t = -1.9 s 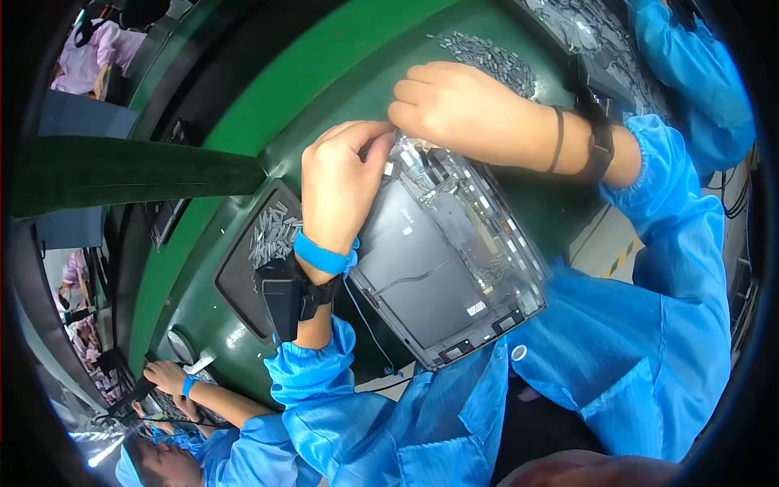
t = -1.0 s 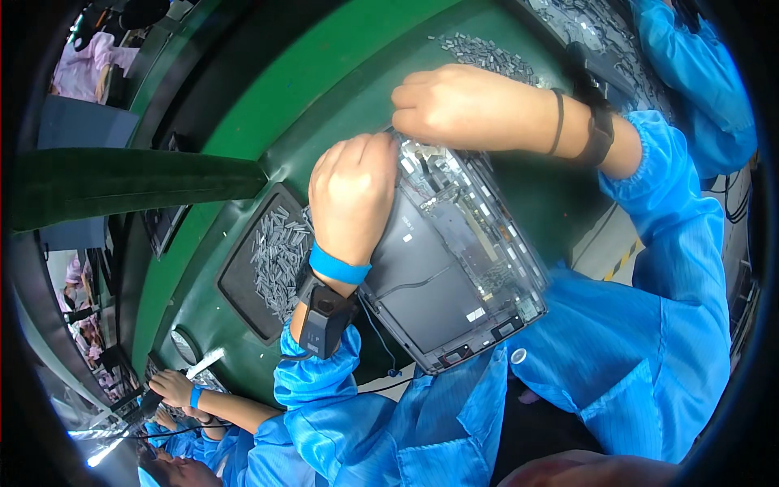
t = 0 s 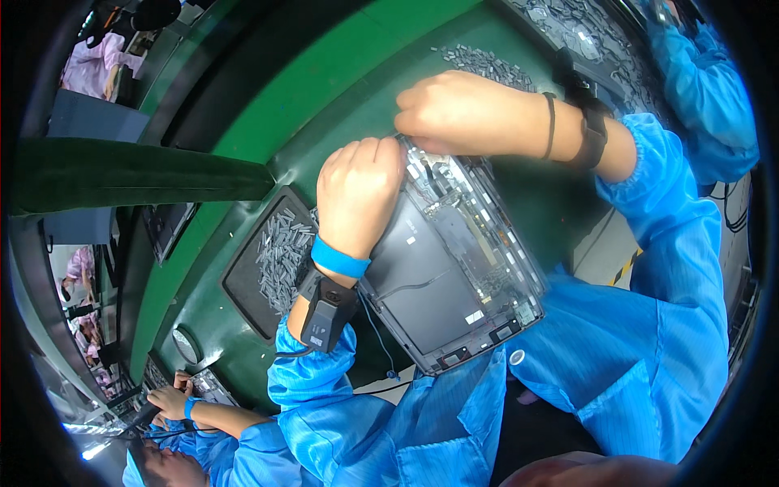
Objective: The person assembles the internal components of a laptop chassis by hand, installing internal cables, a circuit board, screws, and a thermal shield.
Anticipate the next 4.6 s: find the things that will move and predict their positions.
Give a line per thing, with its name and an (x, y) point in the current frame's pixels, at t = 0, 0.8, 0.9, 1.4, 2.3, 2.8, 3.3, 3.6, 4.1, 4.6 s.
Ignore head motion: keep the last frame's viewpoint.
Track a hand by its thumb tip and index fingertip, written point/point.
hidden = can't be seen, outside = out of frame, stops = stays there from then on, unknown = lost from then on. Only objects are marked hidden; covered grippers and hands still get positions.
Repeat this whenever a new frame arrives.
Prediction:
open gray laptop chassis: (433, 252) (433, 252) (433, 252) (433, 252) (433, 252) (433, 252) (430, 243) (415, 228) (327, 46) (263, 78)
flat gray thermal shield: (447, 222) (451, 224) (449, 220) (418, 154) (416, 155) (424, 158) (419, 155) hidden hidden hidden
left hand: (397, 154)/(388, 154) (439, 255)/(443, 214) (440, 254)/(442, 210) (389, 157)/(387, 141) (393, 156)/(392, 146) (370, 177)/(370, 149) (392, 314)/(380, 297) (349, 275)/(350, 247) (314, 166)/(329, 140) (313, 257)/(314, 231)
right hand: (425, 136)/(426, 129) (502, 236)/(483, 221) (497, 241)/(472, 226) (456, 182)/(448, 172) (458, 183)/(448, 167) (474, 198)/(459, 175) (493, 268)/(488, 219) (576, 195)/(537, 112) (366, 4)/(354, 10) outside

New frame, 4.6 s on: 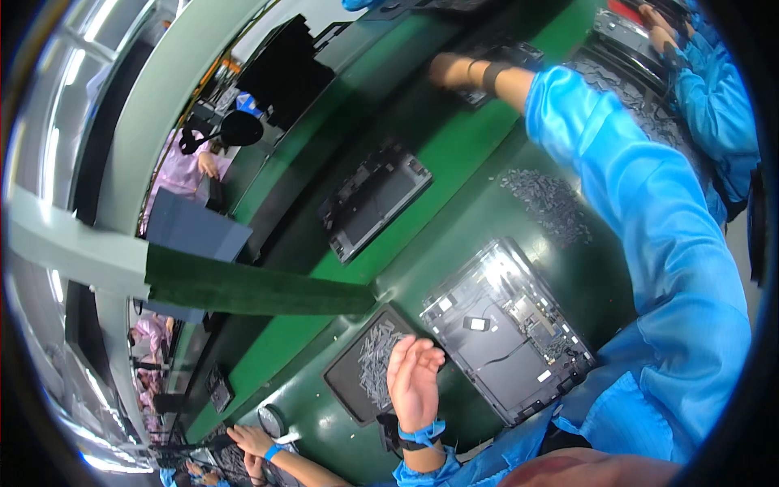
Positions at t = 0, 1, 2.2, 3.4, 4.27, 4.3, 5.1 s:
open gray laptop chassis: (497, 73) (470, 144) (501, 335) (510, 337) stops
left hand: (412, 353)/(413, 334) (458, 271)/(467, 254) (425, 357)/(433, 353) (412, 354)/(410, 350) (457, 344)/(454, 329) (456, 344)/(453, 328) (456, 337)/(453, 324)
right hand: (443, 84)/(441, 80) (545, 142)/(530, 129) (559, 340)/(544, 329) (544, 234)/(540, 226) (498, 250)/(496, 240) (499, 251)/(496, 241) (508, 240)/(497, 231)

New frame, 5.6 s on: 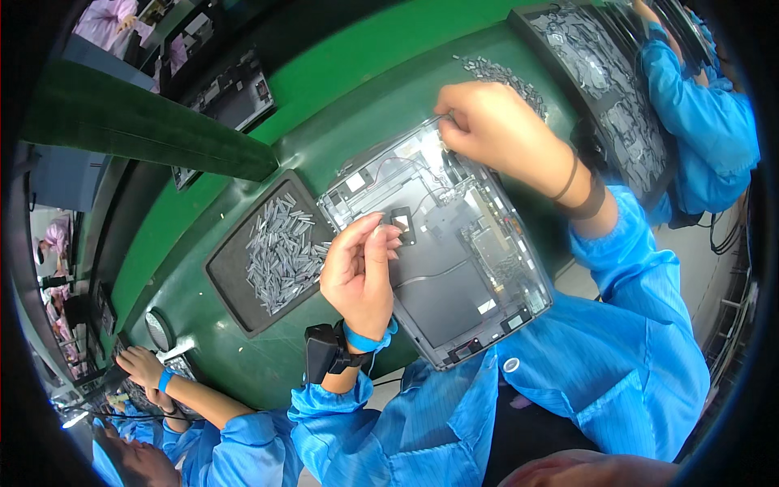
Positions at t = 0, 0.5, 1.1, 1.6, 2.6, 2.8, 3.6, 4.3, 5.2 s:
flat gray thermal shield: (448, 222) (448, 222) (448, 222) (448, 222) (448, 222) (448, 222) (450, 214) (434, 150) (433, 148)
left hand: (376, 233)/(370, 213) (373, 232)/(371, 209) (400, 224)/(359, 175) (382, 147)/(380, 134) (410, 141)/(409, 134) (410, 146)/(409, 137) (439, 243)/(449, 209) (385, 142)/(393, 119) (411, 139)/(406, 133)
right hand: (452, 123)/(451, 119) (457, 133)/(457, 123) (435, 205)/(424, 191) (454, 115)/(443, 105) (439, 131)/(442, 124) (444, 131)/(445, 125) (476, 168)/(473, 157) (479, 175)/(465, 159) (481, 175)/(472, 157)

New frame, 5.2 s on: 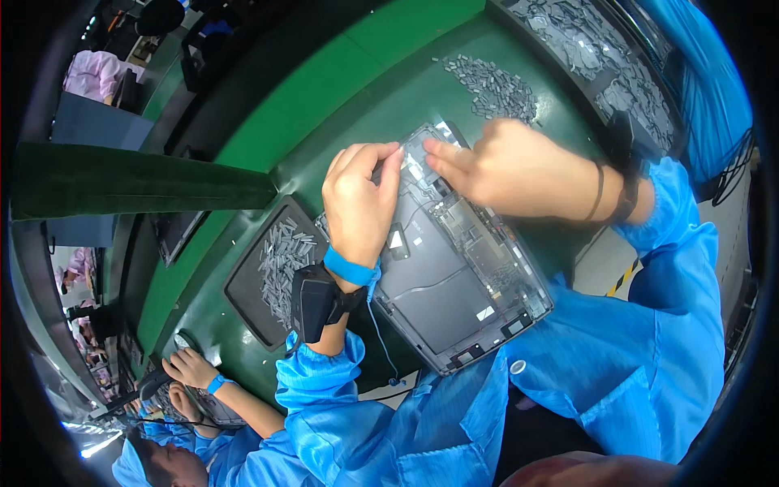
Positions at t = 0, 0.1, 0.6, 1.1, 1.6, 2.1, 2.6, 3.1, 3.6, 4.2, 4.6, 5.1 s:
open gray laptop chassis: (441, 248) (441, 248) (434, 247) (425, 253) (398, 255) (338, 111) (299, 77) (276, 94) stops
open gray laptop chassis: hidden hidden hidden hidden hidden outside outside outside outside outside (419, 182) (420, 261)
left hand: (396, 152)/(390, 146) (396, 152)/(391, 147) (397, 317)/(380, 288) (380, 308)/(374, 282) (340, 313)/(339, 285) (288, 149)/(314, 127) (353, 291)/(333, 264) (403, 304)/(382, 279) (400, 303)/(385, 282) (373, 241)/(357, 200) (390, 203)/(370, 169) (366, 291)/(367, 266)
right hand: (469, 180)/(459, 162) (471, 192)/(474, 178) (506, 247)/(500, 202) (490, 249)/(477, 215) (497, 250)/(472, 207) (429, 85)/(413, 47) (340, 9)/(333, 12) outside outside outside (523, 238)/(495, 202) (498, 250)/(489, 233)

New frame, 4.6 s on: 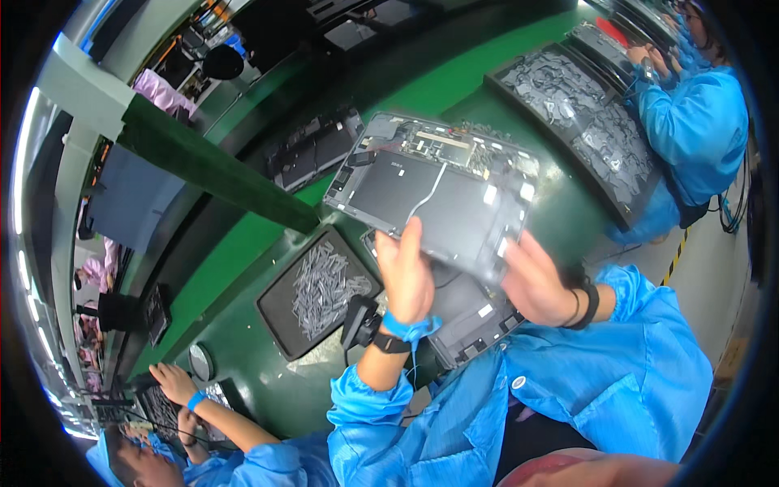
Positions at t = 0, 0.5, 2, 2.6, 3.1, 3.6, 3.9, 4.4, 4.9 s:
open gray laptop chassis: (432, 192) (433, 272) (446, 280) stops
left hand: (413, 219)/(399, 199) (388, 299)/(390, 283) (322, 304)/(320, 302) (338, 287)/(331, 277) (339, 285)/(335, 284) (327, 280)/(324, 280) (327, 282)/(324, 275) (372, 280)/(372, 263) (391, 259)/(373, 229)
right hand: (509, 237)/(488, 217) (489, 243)/(481, 229) (493, 180)/(495, 175) (480, 169)/(477, 166) (441, 180)/(445, 175) (440, 179)/(443, 175) (446, 178)/(442, 171) (454, 180)/(442, 175) (445, 194)/(436, 185)

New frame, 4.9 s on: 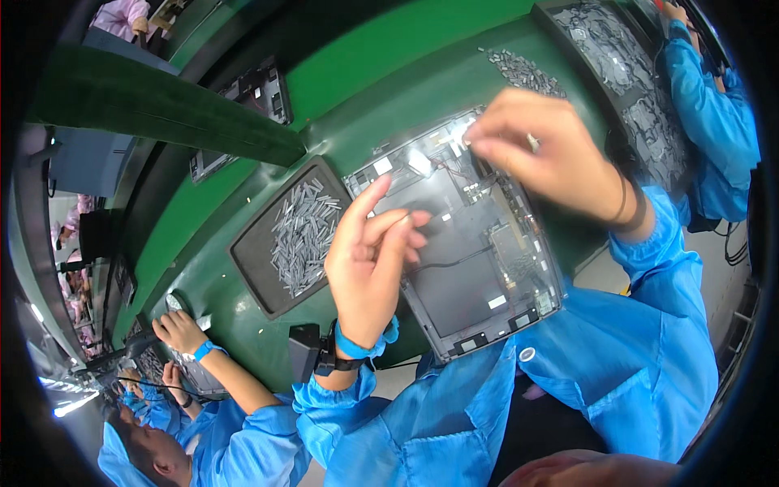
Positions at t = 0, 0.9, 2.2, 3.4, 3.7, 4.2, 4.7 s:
flat gray thermal shield: (476, 219) (476, 219) (476, 219) (476, 219) (476, 219) (480, 201) (461, 149)
left hand: (397, 223)/(374, 177) (455, 177)/(472, 129) (433, 130)/(432, 123) (432, 134)/(428, 134) (445, 162)/(440, 151) (466, 209)/(453, 188) (428, 117)/(428, 102)
right hand: (483, 146)/(473, 132) (494, 169)/(496, 161) (462, 118)/(463, 115) (462, 123)/(469, 115) (465, 121)/(464, 111) (528, 192)/(519, 184) (499, 176)/(485, 161)

